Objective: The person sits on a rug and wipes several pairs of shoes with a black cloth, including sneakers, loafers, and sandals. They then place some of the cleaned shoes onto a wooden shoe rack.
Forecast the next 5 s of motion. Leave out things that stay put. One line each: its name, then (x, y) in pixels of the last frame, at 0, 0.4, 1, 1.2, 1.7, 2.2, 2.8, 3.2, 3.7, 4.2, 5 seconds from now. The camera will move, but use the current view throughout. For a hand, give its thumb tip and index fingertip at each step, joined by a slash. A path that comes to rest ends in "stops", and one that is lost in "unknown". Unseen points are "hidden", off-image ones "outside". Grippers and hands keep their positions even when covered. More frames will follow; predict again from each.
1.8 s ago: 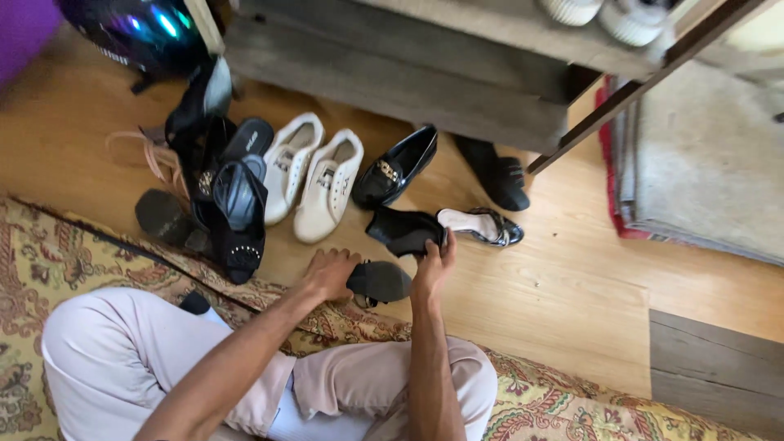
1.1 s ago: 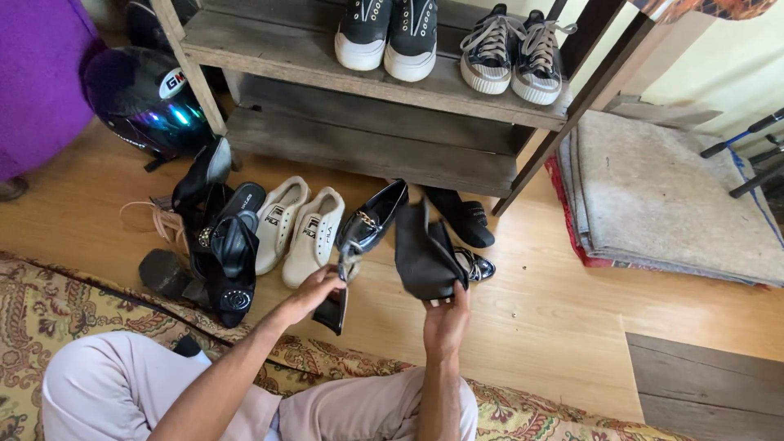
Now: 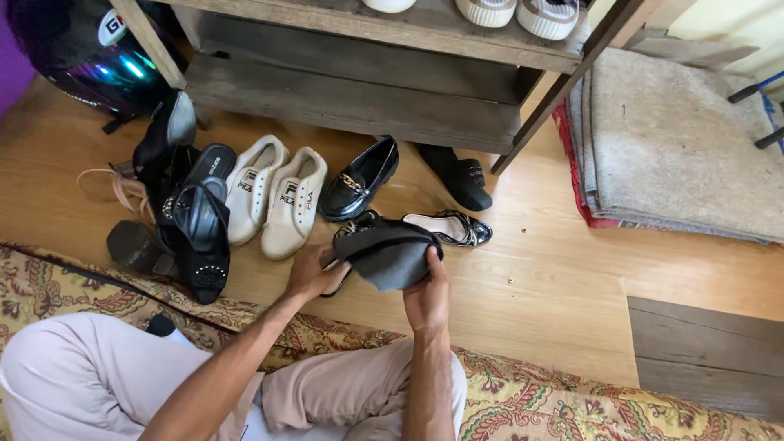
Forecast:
black cloth: (390, 254) (344, 274) (306, 277) (299, 281) (284, 276) (273, 274) (278, 259) (273, 279) (270, 278) (265, 282) (252, 274)
left hand: (351, 262)/(352, 247) (325, 286)/(330, 253) (249, 263)/(223, 270) (240, 268)/(210, 269) (241, 276)/(235, 235) (234, 273)/(242, 254) (233, 269)/(235, 270) (221, 270)/(220, 253) (214, 258)/(211, 260) (217, 251)/(208, 247) (220, 244)/(226, 253)
right hand: (431, 245)/(421, 241) (399, 246)/(384, 249) (373, 277)/(372, 277) (376, 276)/(371, 280) (353, 278)/(361, 276) (334, 268)/(337, 256) (323, 251)/(325, 239) (344, 251)/(360, 224) (346, 255)/(344, 247) (337, 259)/(339, 254) (288, 244)/(302, 247)

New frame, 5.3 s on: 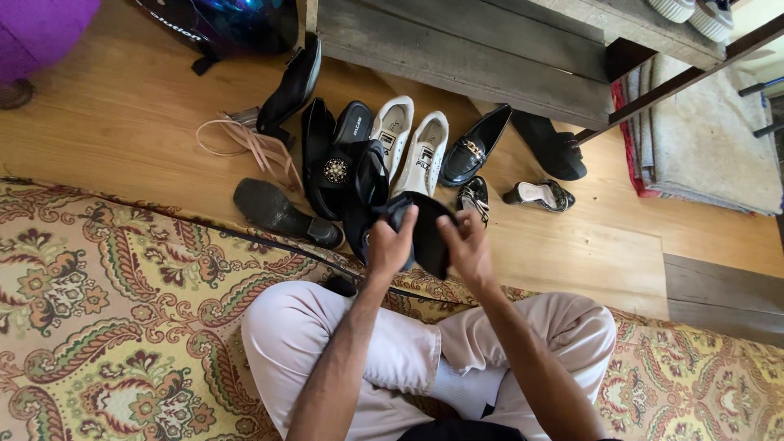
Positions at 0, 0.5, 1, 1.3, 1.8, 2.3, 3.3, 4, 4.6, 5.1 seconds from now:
black cloth: (423, 230) (406, 211) (413, 189) (422, 199) (461, 207) (462, 230) (363, 224) (400, 219) (399, 241) (469, 249)
chunky black loafer with gold chain: (316, 137) (316, 137) (316, 137) (316, 137) (316, 137) (316, 137) (319, 151) (318, 163) (356, 193) (415, 203)
black slide sandal with jeweled brooch: (342, 159) (342, 159) (342, 159) (342, 159) (342, 159) (342, 159) (345, 152) (369, 176) (379, 207) (352, 203)
black pointed pump with silver ornament: (369, 194) (369, 194) (369, 194) (369, 194) (369, 194) (369, 194) (373, 160) (404, 193) (406, 254) hidden
left hand: (416, 211)/(409, 225) (434, 215)/(409, 207) (425, 218)/(420, 202) (436, 242)/(445, 224) (449, 227)/(433, 237) (439, 243)/(430, 240) (314, 177)/(325, 153) (338, 166)/(311, 159) (362, 199)/(339, 194) (436, 233)/(427, 224)
right hand: (438, 221)/(447, 223) (453, 206)/(417, 206) (396, 214)/(396, 199) (430, 188)/(412, 194) (492, 192)/(468, 192) (461, 231)/(463, 223) (338, 196)/(362, 158) (398, 213)/(405, 191) (396, 235)/(387, 207) (462, 234)/(467, 239)

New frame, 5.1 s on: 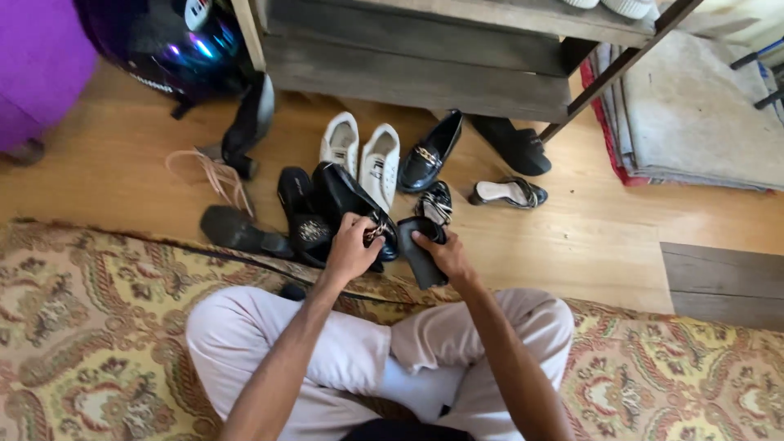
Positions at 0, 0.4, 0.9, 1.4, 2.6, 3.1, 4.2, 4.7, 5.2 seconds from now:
black cloth: (421, 249) (419, 266) (419, 259) (419, 252) (439, 252) (439, 249) (420, 257) (421, 247) (411, 232)
chunky black loafer with gold chain: (355, 208) (359, 213) (358, 212) (363, 212) (428, 237) (438, 230) (384, 199) (379, 205) (373, 207)
left hand: (379, 235)/(373, 228) (381, 244)/(375, 224) (384, 243)/(377, 221) (360, 194)/(361, 189) (427, 240)/(425, 225) (445, 234)/(451, 228) (375, 204)/(380, 210) (399, 233)/(383, 211) (387, 222)/(389, 216)
right hand: (410, 234)/(422, 240) (412, 251)/(421, 256) (415, 243)/(420, 244) (417, 236)/(422, 238) (440, 235)/(435, 238) (438, 230)/(446, 240) (418, 245)/(421, 237) (432, 249)/(426, 227) (414, 224)/(418, 203)

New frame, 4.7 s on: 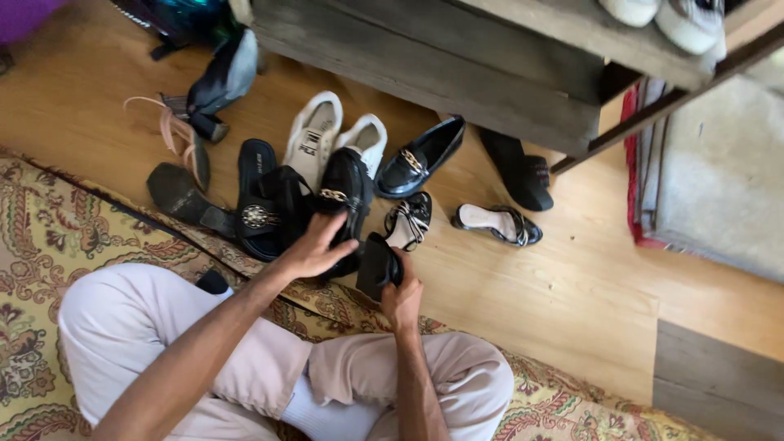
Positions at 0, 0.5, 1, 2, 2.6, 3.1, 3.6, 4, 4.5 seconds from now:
black cloth: (377, 266) (367, 247) (366, 262) (339, 264) (352, 217) (377, 220) (350, 207) (355, 218) (339, 257)
left hand: (355, 245)/(348, 214) (345, 229)/(352, 222) (356, 225)/(357, 223) (323, 196)/(337, 209) (305, 189)/(330, 203) (288, 187)/(313, 183) (291, 188)/(315, 182) (297, 187)/(321, 181) (295, 190)/(322, 186)
right hand: (389, 271)/(389, 245) (372, 240)/(383, 217) (371, 243)/(374, 232) (325, 290)/(336, 242) (361, 233)/(347, 189) (363, 241)/(343, 209) (359, 225)/(342, 184) (353, 242)/(355, 195) (337, 280)/(332, 237)

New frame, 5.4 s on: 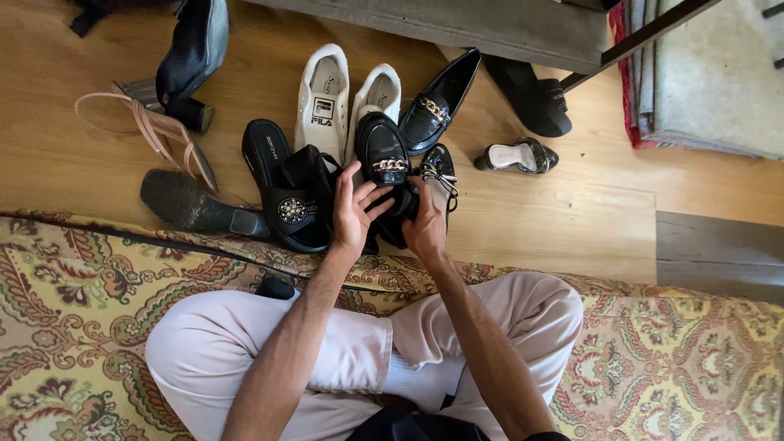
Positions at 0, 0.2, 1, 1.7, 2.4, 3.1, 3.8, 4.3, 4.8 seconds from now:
black cloth: (405, 211) (416, 208) (377, 206) (378, 206) (386, 239) (363, 253) (396, 213) (404, 210) (365, 229)
chunky black loafer with gold chain: (385, 175) (385, 177) (332, 178) (345, 192) (358, 202) (344, 188) (361, 200) (369, 198) (360, 194)
left hand: (343, 174)/(356, 161) (358, 176)/(361, 166) (318, 188)/(334, 167) (313, 180)/(360, 176) (312, 176)/(374, 187) (306, 179)/(359, 180) (324, 185)/(369, 198) (335, 188)/(380, 189) (327, 183)/(370, 192)
right hand: (413, 222)/(410, 178) (419, 210)/(417, 174) (377, 225)/(367, 171) (382, 226)/(358, 185) (389, 261)/(372, 218) (376, 274)/(354, 235) (399, 232)/(387, 194) (403, 217)/(387, 179) (387, 242)/(364, 207)

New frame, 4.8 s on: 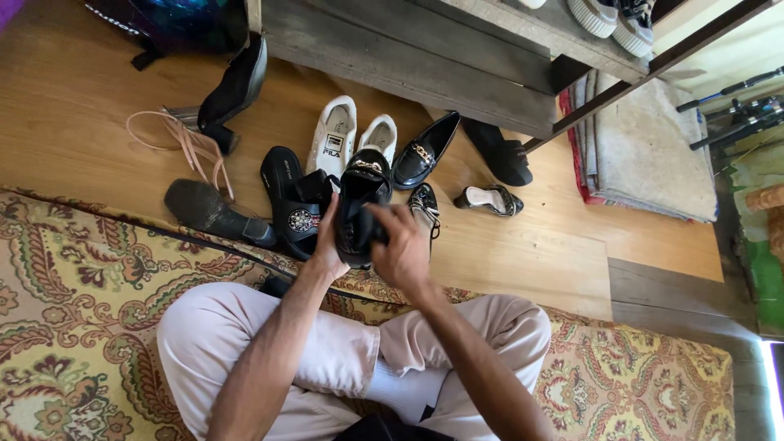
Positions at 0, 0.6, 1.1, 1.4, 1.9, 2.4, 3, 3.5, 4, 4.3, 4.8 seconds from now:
black cloth: (366, 229) (379, 238) (377, 239) (383, 233) (362, 235) (365, 226) (354, 230) (379, 231) (389, 228) (376, 235) (361, 227)
chunky black loafer with gold chain: (363, 203) (353, 199) (351, 197) (352, 198) (344, 190) (339, 189) (344, 189) (363, 196) (364, 197) (337, 180) (322, 166)
left hand: (337, 192)/(371, 203) (324, 188)/(357, 192) (321, 185)/(363, 191) (324, 183)/(363, 186) (318, 183)/(350, 185) (314, 180)/(348, 184) (317, 181)/(351, 190) (333, 190)/(367, 191) (342, 191)/(367, 191) (325, 180)/(360, 188) (316, 181)/(304, 174)
right hand: (383, 242)/(367, 210) (387, 253)/(376, 216) (380, 255)/(367, 222) (387, 241)/(375, 213) (371, 252)/(356, 223) (372, 243)/(358, 210) (355, 242)/(342, 215) (385, 245)/(368, 212) (393, 242)/(383, 205) (376, 250)/(369, 223) (374, 242)/(352, 218)

